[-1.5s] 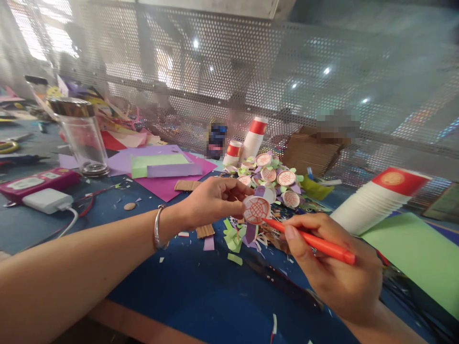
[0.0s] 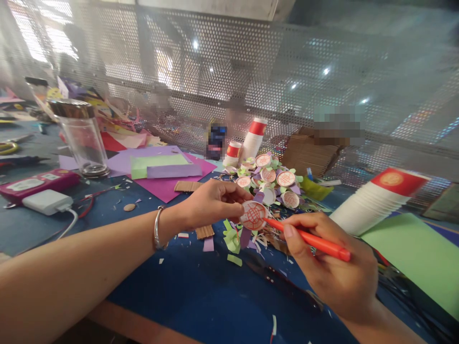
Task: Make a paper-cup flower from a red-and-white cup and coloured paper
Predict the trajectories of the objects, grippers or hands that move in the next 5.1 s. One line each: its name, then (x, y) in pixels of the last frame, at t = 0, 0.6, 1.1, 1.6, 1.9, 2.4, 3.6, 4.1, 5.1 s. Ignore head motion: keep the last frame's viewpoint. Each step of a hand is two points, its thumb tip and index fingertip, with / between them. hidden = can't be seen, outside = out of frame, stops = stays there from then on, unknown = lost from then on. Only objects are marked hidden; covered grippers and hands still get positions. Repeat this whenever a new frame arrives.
red marker pen: (308, 237) (309, 239) (310, 238) (308, 238) (310, 238) (310, 238) (309, 242) (308, 236) (234, 273)
round paper cup base with red pattern: (252, 215) (253, 218) (253, 220) (252, 217) (252, 217) (254, 222) (254, 225) (244, 199) (238, 198)
left hand: (248, 213)/(254, 204) (248, 217)/(256, 208) (248, 218)/(256, 209) (248, 214)/(253, 207) (248, 214)/(254, 208) (249, 220)/(257, 212) (248, 222)/(259, 216) (238, 197)/(241, 187) (235, 193)/(233, 194)
right hand: (289, 227)/(285, 230) (290, 227)/(286, 229) (290, 227)/(286, 230) (290, 227)/(285, 230) (292, 227)/(286, 230) (290, 227)/(285, 227) (290, 229)/(286, 231) (288, 227)/(283, 222) (227, 301)/(217, 256)

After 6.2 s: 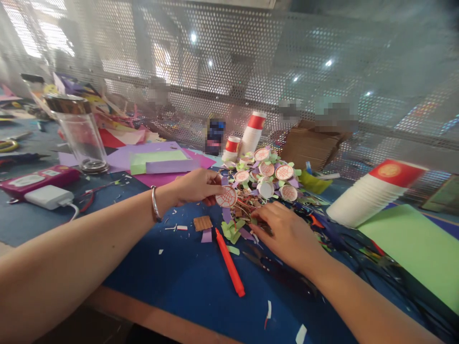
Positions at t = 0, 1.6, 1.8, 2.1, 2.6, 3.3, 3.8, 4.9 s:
round paper cup base with red pattern: (226, 197) (235, 196) (239, 197) (239, 193) (235, 189) (234, 190) (234, 191) (236, 187)
blue hot glue gun: (325, 226) (343, 183) (337, 181) (317, 185) (308, 195) (306, 197) (304, 196) (314, 193)
left hand: (226, 191)/(221, 192) (235, 202)/(229, 189) (242, 202)/(230, 192) (246, 200)/(228, 188) (225, 193)/(238, 192) (224, 193)/(238, 191) (221, 193)/(235, 194) (240, 194)/(226, 188)
right hand: (253, 223)/(253, 222) (323, 191)/(334, 199) (318, 193)/(327, 199) (300, 203)/(310, 217) (291, 216)/(298, 235) (291, 217)/(303, 240) (293, 214)/(306, 236) (293, 210)/(309, 236)

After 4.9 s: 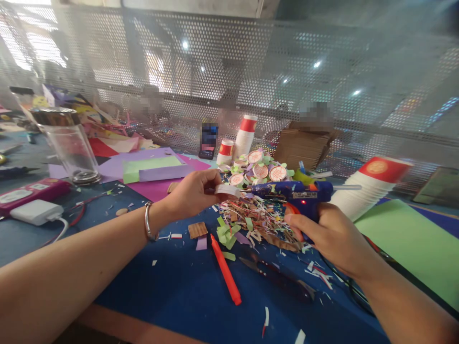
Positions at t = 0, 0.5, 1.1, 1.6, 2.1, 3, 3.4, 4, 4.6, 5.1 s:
round paper cup base with red pattern: (227, 192) (226, 193) (227, 195) (227, 195) (227, 197) (229, 196) (230, 197) (230, 198) (230, 205) (230, 207)
blue hot glue gun: (303, 195) (300, 196) (299, 197) (299, 198) (299, 197) (305, 193) (310, 192) (301, 212) (313, 217) (313, 217)
left hand: (232, 198)/(218, 193) (233, 200)/(218, 195) (234, 203)/(219, 197) (234, 204)/(218, 197) (234, 206)/(218, 197) (231, 202)/(227, 198) (233, 202)/(230, 199) (228, 204)/(229, 195) (227, 207)/(229, 200) (232, 208)/(228, 206)
right hand: (285, 212)/(302, 237) (284, 212)/(300, 237) (285, 212)/(303, 237) (286, 213)/(304, 238) (286, 212)/(305, 237) (289, 211)/(305, 230) (298, 198)/(305, 210) (304, 210)/(324, 230) (247, 225)/(251, 226) (255, 218)/(251, 220)

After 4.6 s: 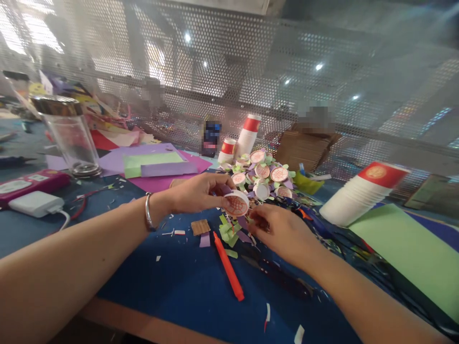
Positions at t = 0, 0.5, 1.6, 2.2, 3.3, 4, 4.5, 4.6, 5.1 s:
round paper cup base with red pattern: (236, 204) (236, 206) (241, 228) (242, 234) (234, 200) (237, 205) (239, 206) (238, 205) (240, 211)
purple paper strip: (243, 224) (241, 228) (237, 228) (238, 234) (238, 215) (242, 223) (244, 224) (242, 225) (244, 231)
left hand: (233, 206)/(236, 199) (238, 207)/(234, 204) (250, 227)/(246, 229) (256, 236)/(251, 237) (239, 200)/(236, 197) (239, 206)/(240, 199) (241, 206)/(241, 199) (240, 207)/(240, 198) (243, 215)/(242, 203)
right hand: (250, 224)/(254, 225) (258, 218)/(254, 219) (258, 233)/(261, 229) (257, 242)/(260, 230) (244, 227)/(244, 231) (261, 216)/(257, 221) (258, 223)/(252, 222) (258, 222)/(254, 224) (258, 221)/(261, 225)

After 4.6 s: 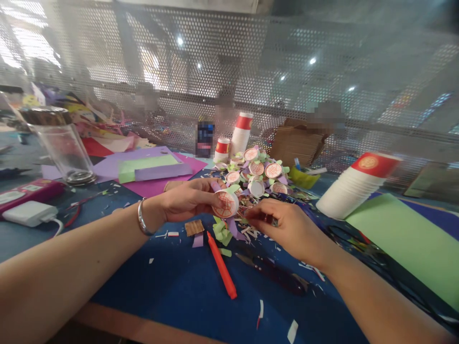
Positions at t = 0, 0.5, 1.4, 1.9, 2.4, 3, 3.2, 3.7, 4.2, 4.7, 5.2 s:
round paper cup base with red pattern: (225, 204) (227, 209) (232, 216) (233, 219) (234, 219) (234, 217) (234, 217) (236, 224) stops
purple paper strip: (230, 223) (232, 229) (237, 238) (237, 241) (238, 242) (239, 240) (238, 239) (234, 235) (224, 238) (222, 240) (227, 241)
light green paper strip: hidden (236, 196) (241, 202) (241, 203) (243, 204) (244, 202) (243, 203) (250, 217) (246, 218) (247, 217) (249, 221)
left hand: (227, 205)/(228, 196) (230, 213)/(229, 201) (235, 220)/(233, 206) (238, 222)/(236, 212) (239, 223)/(236, 212) (238, 223)/(239, 211) (239, 219)/(236, 208) (242, 229)/(242, 218) (240, 222)/(237, 205) (240, 218)/(238, 207) (242, 220)/(240, 209)
right hand: (249, 220)/(245, 221) (245, 218)/(249, 222) (243, 225)/(243, 225) (243, 226)/(245, 230) (244, 227)/(248, 231) (243, 230)/(247, 228) (244, 227)/(244, 225) (245, 222)/(249, 227) (248, 216)/(248, 224) (248, 214)/(248, 224) (248, 212)/(247, 224)

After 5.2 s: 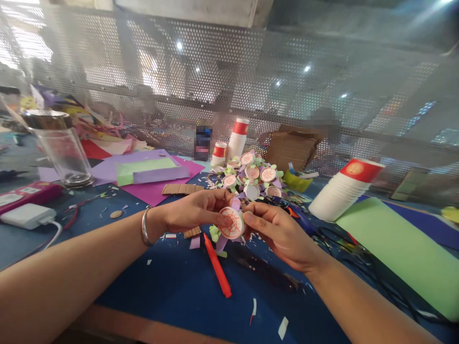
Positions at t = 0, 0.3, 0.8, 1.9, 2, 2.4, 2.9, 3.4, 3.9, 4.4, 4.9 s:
round paper cup base with red pattern: (231, 223) (232, 219) (221, 198) (243, 214) (243, 210) (239, 205) (231, 192) (224, 186) (225, 192) stops
blue hot glue gun: (301, 217) (301, 217) (301, 217) (301, 217) (301, 217) (301, 217) (301, 217) (301, 217) (313, 192) (305, 190) (311, 195)
purple paper strip: (222, 242) (223, 241) (223, 214) (221, 216) (223, 209) (220, 200) (219, 179) (213, 174) (211, 178) stops
light green paper strip: (243, 223) (244, 216) (236, 199) hidden hidden hidden hidden hidden hidden hidden hidden
left hand: (236, 222)/(235, 212) (234, 214)/(236, 207) (225, 195)/(230, 182) (237, 199)/(249, 193) (242, 217)/(249, 197) (246, 220)/(250, 209) (230, 194)/(229, 195) (226, 189)/(223, 190) (226, 199)/(227, 197) (228, 199)/(226, 200) (229, 198)/(229, 201)
right hand: (242, 214)/(241, 225) (249, 206)/(244, 223) (250, 200)/(246, 217) (252, 203)/(247, 205) (252, 201)/(249, 204) (252, 201)/(248, 202) (283, 204)/(287, 202) (295, 219)/(302, 219) (301, 196)/(313, 202) (287, 203)/(300, 217) (282, 206)/(299, 226)

